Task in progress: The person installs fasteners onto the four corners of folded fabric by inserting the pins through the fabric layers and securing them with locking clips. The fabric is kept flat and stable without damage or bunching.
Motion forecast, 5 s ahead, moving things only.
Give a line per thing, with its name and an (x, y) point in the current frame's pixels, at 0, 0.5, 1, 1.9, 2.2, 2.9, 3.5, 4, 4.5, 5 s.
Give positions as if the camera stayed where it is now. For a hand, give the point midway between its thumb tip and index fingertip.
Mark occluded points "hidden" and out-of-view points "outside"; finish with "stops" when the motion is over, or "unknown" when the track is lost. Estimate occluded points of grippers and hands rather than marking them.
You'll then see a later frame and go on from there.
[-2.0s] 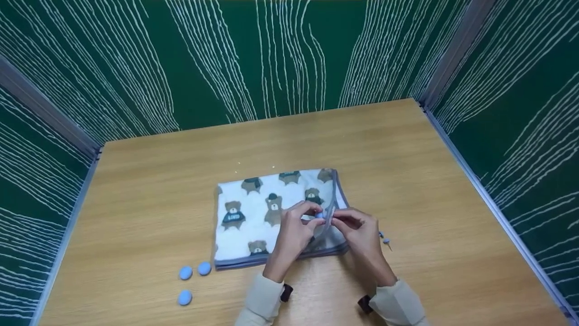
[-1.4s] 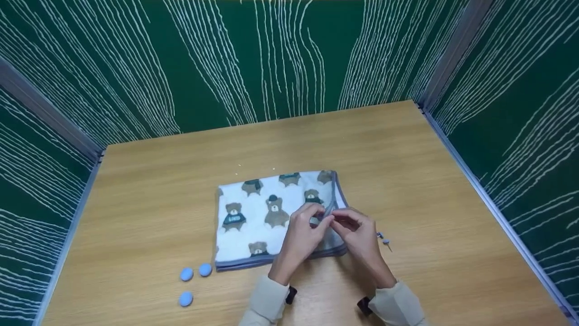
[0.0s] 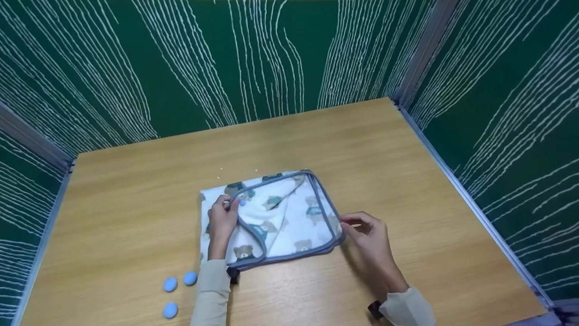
left hand: (248, 198) (247, 204) (271, 209) (314, 228) (325, 235) (339, 246) stops
right hand: (352, 219) (356, 218) (360, 220) (367, 227) (369, 229) (374, 232) (379, 235) (378, 240) (374, 243) (373, 241)

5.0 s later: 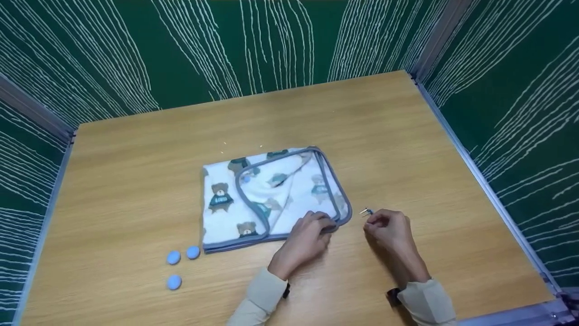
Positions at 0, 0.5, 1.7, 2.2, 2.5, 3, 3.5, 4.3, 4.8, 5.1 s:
blue-headed fastener pin: hidden (366, 216) (364, 213) (363, 210) (363, 210) (356, 206) (347, 203) (329, 198) (318, 195) (311, 195)
left hand: (344, 227) (343, 226) (336, 214) (329, 210) (326, 207) (318, 201) (311, 198) (304, 194) stops
right hand: (380, 222) (377, 219) (370, 211) (369, 208) (369, 206) (365, 203) (356, 199) (338, 195) (326, 192) (319, 190)

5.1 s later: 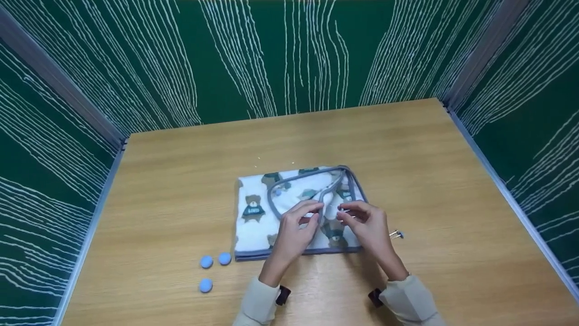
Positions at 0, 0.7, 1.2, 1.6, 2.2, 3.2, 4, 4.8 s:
left hand: (334, 208) (338, 211) (344, 217) (346, 229) (329, 246) (260, 253) (241, 258) (242, 258)

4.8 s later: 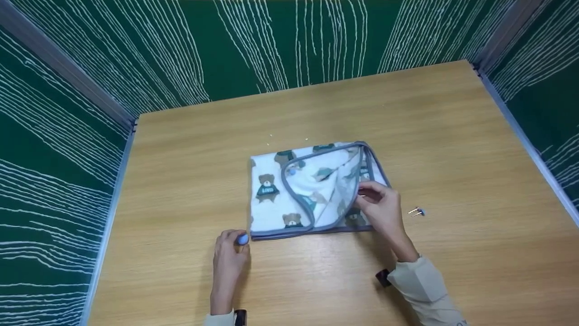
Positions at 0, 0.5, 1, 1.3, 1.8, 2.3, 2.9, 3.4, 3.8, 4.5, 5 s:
round blue locking clip: (242, 239) (244, 239) (245, 234) (249, 230) (262, 221) (278, 209) (291, 202) (302, 195) (315, 193) (329, 192) (335, 191)
left hand: (258, 238) (260, 236) (260, 230) (264, 226) (277, 217) (293, 207) (305, 200) (317, 194) (330, 193) (343, 192) (347, 191)

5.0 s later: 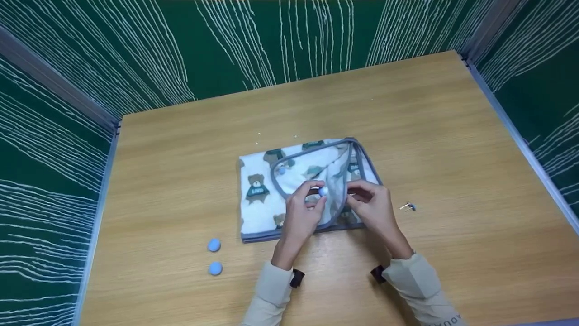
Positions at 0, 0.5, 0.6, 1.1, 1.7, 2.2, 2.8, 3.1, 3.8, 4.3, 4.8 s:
blue-headed fastener pin: hidden hidden hidden hidden hidden hidden hidden (297, 169) (288, 178) stops
left hand: (337, 189) (340, 188) (340, 187) (342, 187) (347, 189) (354, 190) (321, 171) (301, 161) (291, 171) (300, 179) (345, 201)
right hand: (355, 190) (356, 189) (356, 189) (355, 189) (355, 190) (353, 192) (355, 194) (360, 196) (376, 191) (383, 191) (392, 195)

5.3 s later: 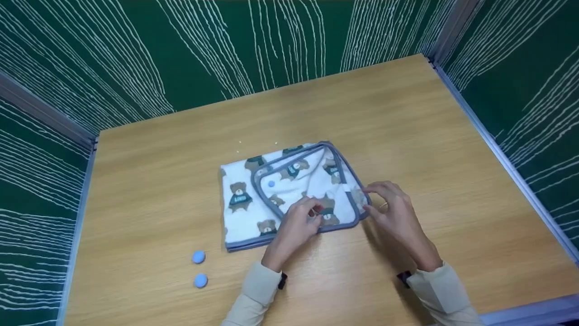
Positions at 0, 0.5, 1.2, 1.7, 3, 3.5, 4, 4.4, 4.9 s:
blue-headed fastener pin: hidden hidden hidden hidden (391, 219) (387, 219) (385, 215) (382, 210) (377, 203)
left hand: (335, 211) (343, 215) (353, 221) (362, 225) (364, 223) (363, 220) (357, 209) (347, 199) (333, 191)
right hand: (376, 197) (386, 200) (396, 204) (397, 207) (401, 218) (400, 219) (395, 212) (392, 207) (387, 202)

